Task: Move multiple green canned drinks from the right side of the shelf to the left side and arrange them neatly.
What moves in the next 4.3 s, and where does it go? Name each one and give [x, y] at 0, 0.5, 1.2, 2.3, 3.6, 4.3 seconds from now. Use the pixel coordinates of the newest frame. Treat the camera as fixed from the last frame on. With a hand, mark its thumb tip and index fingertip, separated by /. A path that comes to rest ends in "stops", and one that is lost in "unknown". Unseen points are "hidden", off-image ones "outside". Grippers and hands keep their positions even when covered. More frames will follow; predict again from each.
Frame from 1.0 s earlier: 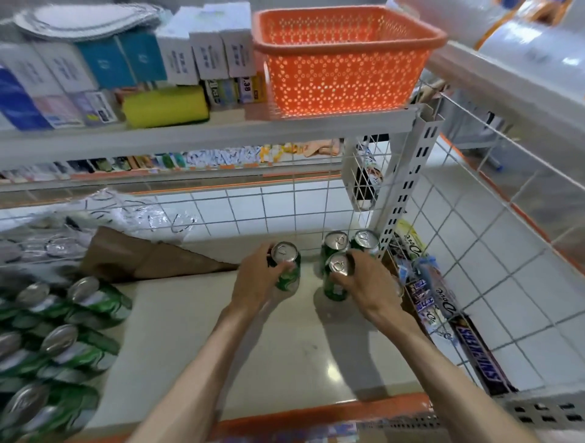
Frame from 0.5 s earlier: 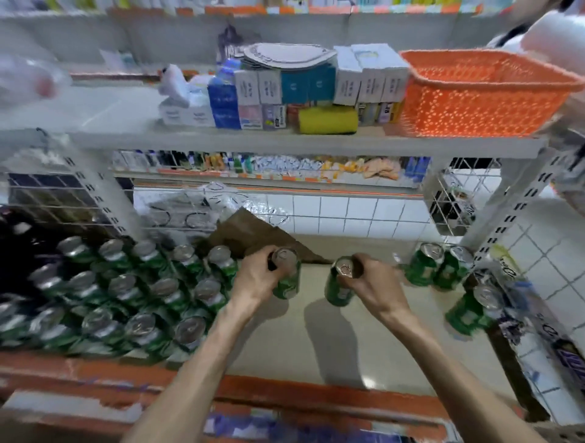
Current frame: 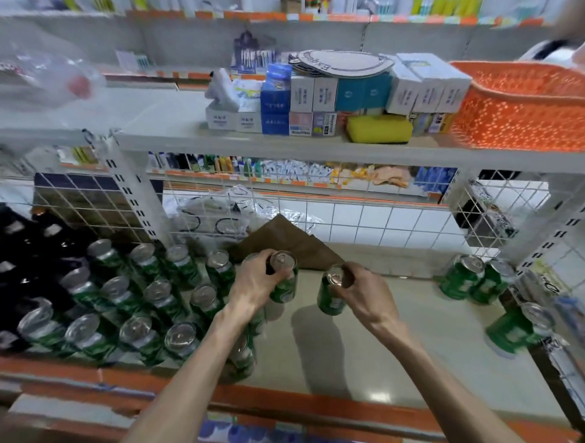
green drink can: [282, 276] [292, 265] [299, 271] stops
green drink can: [334, 290] [335, 274] [339, 275] stops
left hand: [293, 269]/[283, 259] [298, 258]/[296, 252] [303, 266]/[298, 256] [315, 269]/[297, 258] [402, 318]/[390, 295] [477, 294]/[456, 263]
right hand: [332, 286]/[338, 271] [332, 267]/[339, 258] [335, 271]/[340, 259] [336, 276]/[342, 263] [465, 333]/[479, 319] [524, 348]/[540, 320]

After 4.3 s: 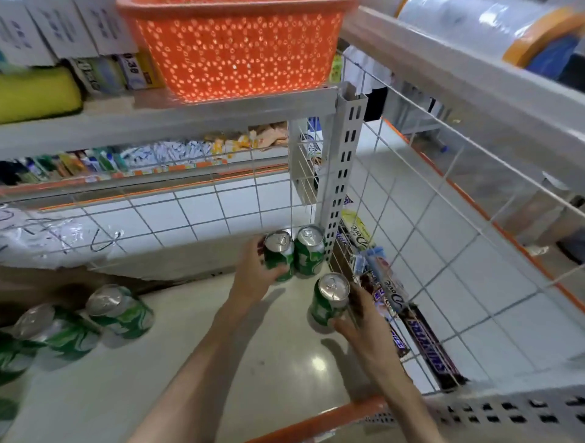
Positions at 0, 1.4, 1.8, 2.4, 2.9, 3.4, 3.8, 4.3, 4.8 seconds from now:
green drink can: [278, 254] outside outside [36, 388] [42, 389] [37, 392] [29, 396] stops
green drink can: [330, 300] [64, 412] [82, 388] [106, 370] stops
left hand: [288, 274]/[268, 243] outside [28, 428]/outside [50, 409]/[23, 368] [54, 415]/[26, 372] [45, 419]/[19, 376] [11, 425]/outside [263, 309]/[256, 287] [320, 264]/[309, 262]
right hand: [329, 325]/[346, 285] [53, 431]/[65, 382] [72, 408]/[84, 360] [105, 389]/[105, 348] [107, 390]/[110, 346] [105, 394]/[111, 347] [137, 394]/[162, 341] [313, 323]/[327, 300] [318, 265]/[329, 247]

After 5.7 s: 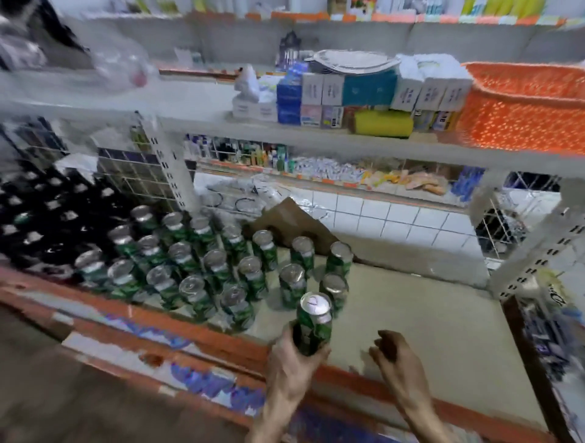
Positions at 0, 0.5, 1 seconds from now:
green drink can: [313, 323] [292, 313] [290, 320]
left hand: [332, 348]/[306, 332] [305, 334]/[280, 321] [305, 335]/[281, 322]
right hand: [370, 353]/[376, 337] [374, 397]/[379, 368] [374, 395]/[383, 363]

